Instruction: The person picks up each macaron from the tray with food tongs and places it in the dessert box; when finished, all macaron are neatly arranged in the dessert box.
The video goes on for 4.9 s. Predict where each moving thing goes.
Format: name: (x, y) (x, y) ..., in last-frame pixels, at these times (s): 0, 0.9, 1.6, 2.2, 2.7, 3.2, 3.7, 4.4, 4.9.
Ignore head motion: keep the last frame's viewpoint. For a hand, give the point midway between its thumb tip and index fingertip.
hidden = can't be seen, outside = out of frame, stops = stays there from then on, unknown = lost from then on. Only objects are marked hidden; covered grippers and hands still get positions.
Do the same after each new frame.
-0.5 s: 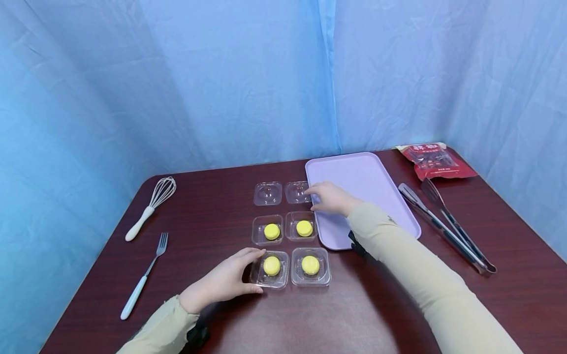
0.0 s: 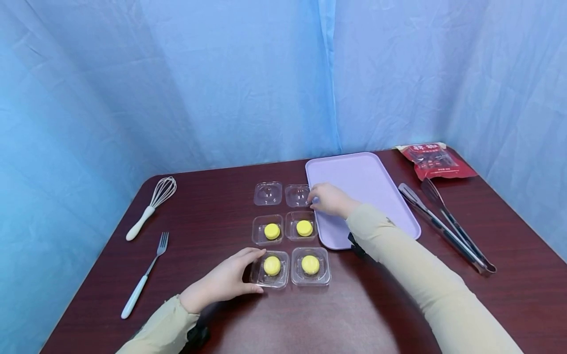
clear plastic dome lid: (299, 195) (298, 197) (303, 189) (307, 184) (301, 195) (300, 202) (299, 206) (298, 212) (298, 212)
left hand: (270, 267) (270, 268) (269, 267) (271, 236) (287, 213) (297, 214) stops
right hand: (315, 204) (310, 204) (311, 193) (318, 180) (315, 184) (313, 189) (310, 191) (313, 192) (314, 209)

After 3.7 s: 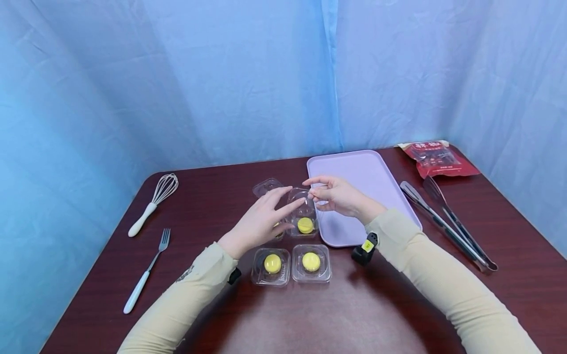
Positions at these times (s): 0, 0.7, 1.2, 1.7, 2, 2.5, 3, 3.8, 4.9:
clear plastic dome lid: (300, 204) (299, 210) (299, 209) (300, 214) (301, 216) (302, 219) stops
right hand: (311, 188) (315, 190) (316, 207) (315, 212) (313, 215) (311, 219) stops

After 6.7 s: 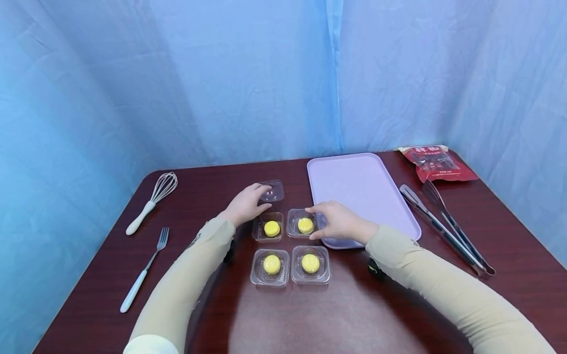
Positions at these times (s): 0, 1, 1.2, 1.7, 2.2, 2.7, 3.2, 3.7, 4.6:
clear plastic dome lid: (270, 191) (270, 191) (269, 191) (266, 193) (264, 190) (265, 195) (271, 205) (274, 215) (271, 223)
left hand: (276, 197) (276, 198) (274, 196) (269, 187) (266, 184) (264, 185) (269, 197) (272, 204) (275, 207)

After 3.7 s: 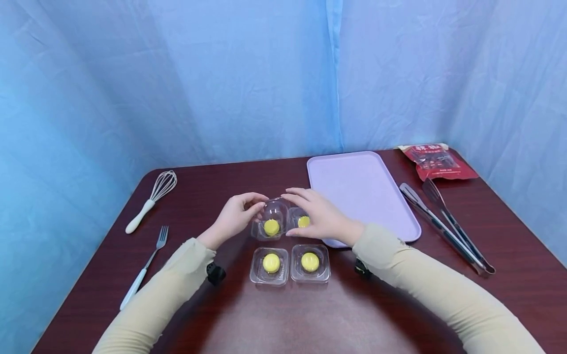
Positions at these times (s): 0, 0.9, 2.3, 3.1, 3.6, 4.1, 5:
clear plastic dome lid: (274, 213) (271, 221) (269, 219) (268, 222) (268, 224) (268, 223) hidden
left hand: (271, 203) (274, 206) (269, 218) (266, 223) stops
right hand: (289, 214) (283, 222) (280, 219) (276, 223) stops

